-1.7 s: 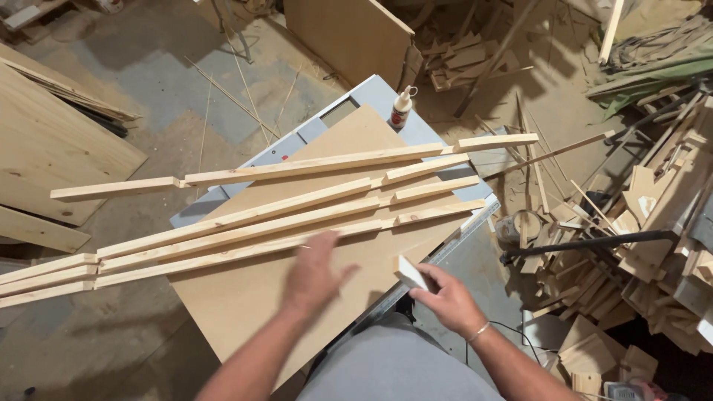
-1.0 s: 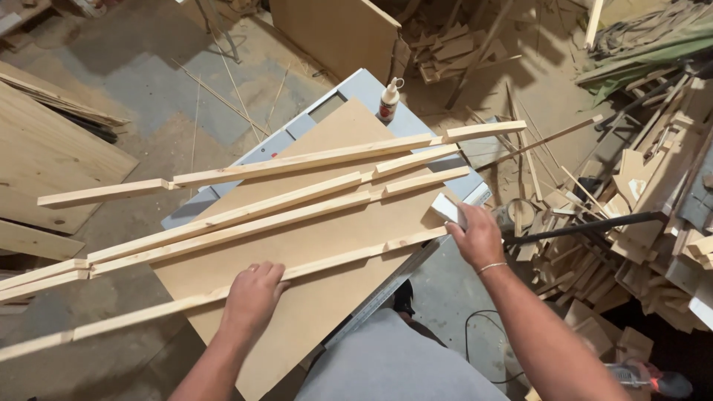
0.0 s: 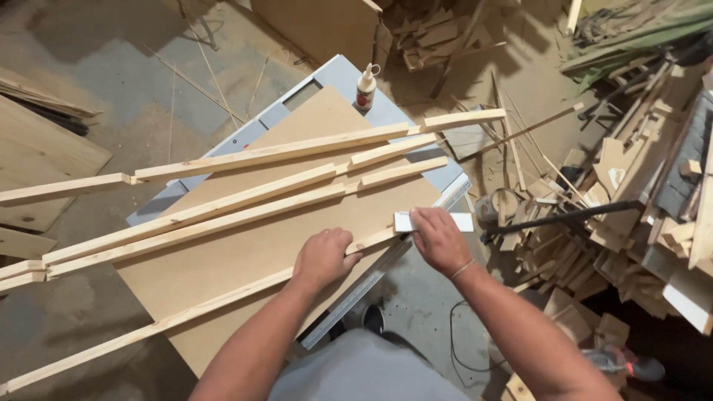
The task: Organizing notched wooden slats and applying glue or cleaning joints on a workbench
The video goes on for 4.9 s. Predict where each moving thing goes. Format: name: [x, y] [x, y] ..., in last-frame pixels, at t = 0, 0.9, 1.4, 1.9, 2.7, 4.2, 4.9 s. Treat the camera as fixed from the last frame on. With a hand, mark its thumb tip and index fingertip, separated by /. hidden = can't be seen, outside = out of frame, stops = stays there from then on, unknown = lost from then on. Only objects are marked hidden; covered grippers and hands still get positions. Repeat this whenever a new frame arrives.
white sanding block: [432, 222] [407, 237] [407, 234] [439, 234] [405, 242] [418, 231] [408, 237]
long notched wooden slat: [187, 315] [197, 310] [363, 239] [269, 281] [258, 287] [208, 309] [197, 310]
right hand: [413, 230]/[408, 215] [387, 232]/[385, 219] [381, 240]/[374, 224] [422, 225]/[425, 207] [383, 229]/[384, 246] [392, 237]/[383, 227] [381, 228]/[386, 241]

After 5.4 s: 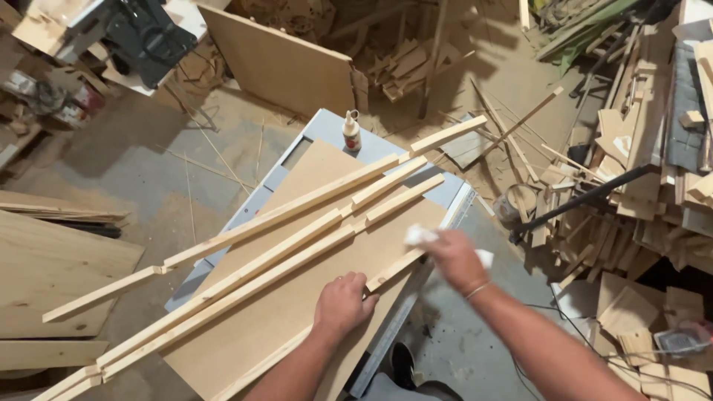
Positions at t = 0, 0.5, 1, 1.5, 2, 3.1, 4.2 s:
white sanding block: [448, 247] [435, 258] [419, 268] [463, 245] [414, 267] [414, 254] [434, 258]
long notched wooden slat: [239, 383] [237, 379] [238, 377] [240, 376] [238, 378] [237, 378] [257, 365]
right hand: [413, 240]/[421, 253] [413, 254]/[398, 251] [385, 275]/[385, 272] [441, 243]/[435, 230] [388, 272]/[384, 261] [397, 267]/[387, 257] [400, 248]/[409, 267]

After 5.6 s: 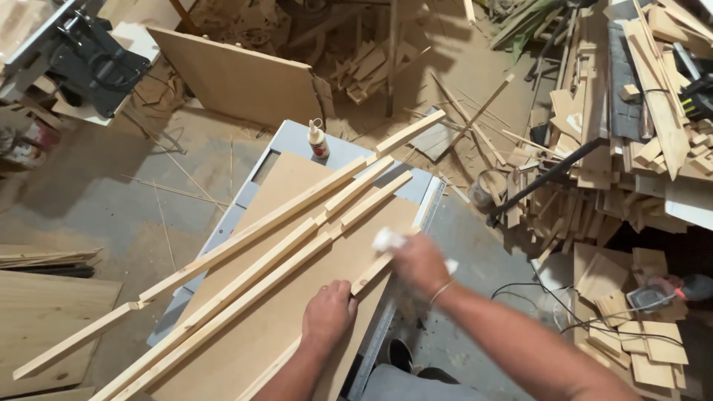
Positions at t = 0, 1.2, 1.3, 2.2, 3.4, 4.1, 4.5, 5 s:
white sanding block: [414, 253] [439, 240] [418, 259] [392, 264] [460, 240] [443, 290] [439, 280] [443, 284]
long notched wooden slat: [254, 388] outside outside outside outside outside outside outside
left hand: [353, 301]/[346, 295] [351, 304]/[352, 297] [352, 304]/[352, 295] [363, 303]/[343, 295] [351, 318]/[340, 316] [400, 307]/[391, 299] stops
right hand: [385, 246]/[388, 264] [418, 237]/[413, 226] [390, 249]/[405, 265] [372, 269]/[367, 261] [456, 242]/[459, 230] [428, 273]/[425, 266] [422, 267]/[421, 261] [429, 267]/[427, 263]

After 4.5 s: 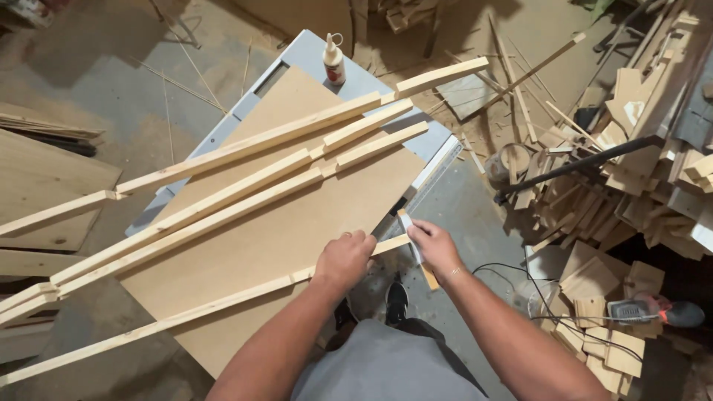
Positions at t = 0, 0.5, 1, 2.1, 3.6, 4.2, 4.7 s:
white sanding block: [417, 247] [420, 252] [421, 253] [414, 244] [441, 247] [434, 234] [421, 210]
long notched wooden slat: [150, 329] [146, 332] [148, 331] [146, 333] [149, 319] [148, 315] [148, 307]
left hand: [372, 262]/[365, 250] [372, 263]/[367, 248] [372, 262]/[367, 249] [371, 258]/[367, 248] [371, 266]/[363, 252] [364, 250]/[357, 242] [363, 246]/[353, 234]
right hand: [402, 230]/[404, 223] [409, 231]/[410, 227] [410, 235]/[410, 231] [406, 224]/[407, 221] [441, 261]/[435, 245] [433, 242]/[431, 226] [423, 227]/[418, 209]

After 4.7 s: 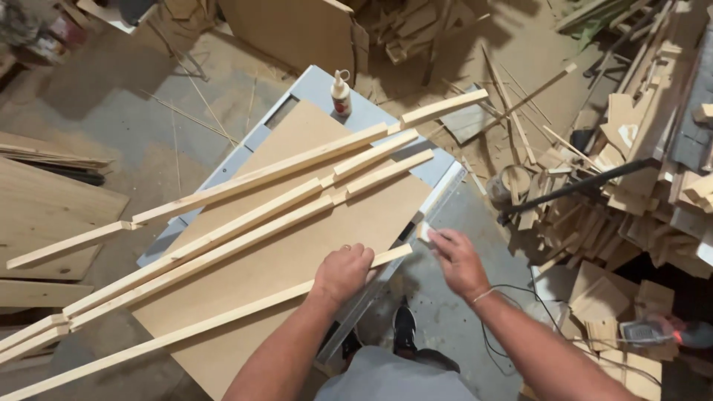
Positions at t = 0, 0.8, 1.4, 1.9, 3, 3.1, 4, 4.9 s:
white sanding block: [431, 236] [424, 239] [440, 247] [417, 243] [415, 246] [426, 248] [420, 245] [412, 261]
left hand: [375, 272]/[365, 261] [374, 277]/[363, 267] [383, 277]/[364, 263] [380, 279]/[363, 268] [379, 273]/[367, 264] [379, 275]/[366, 265] [380, 269]/[362, 261] [330, 288]/[312, 293]
right hand: [434, 253]/[428, 235] [430, 256]/[418, 242] [439, 260]/[434, 242] [424, 252]/[415, 244] [414, 260]/[407, 241] [421, 247]/[416, 232] [421, 257]/[412, 245] [407, 265]/[388, 254]

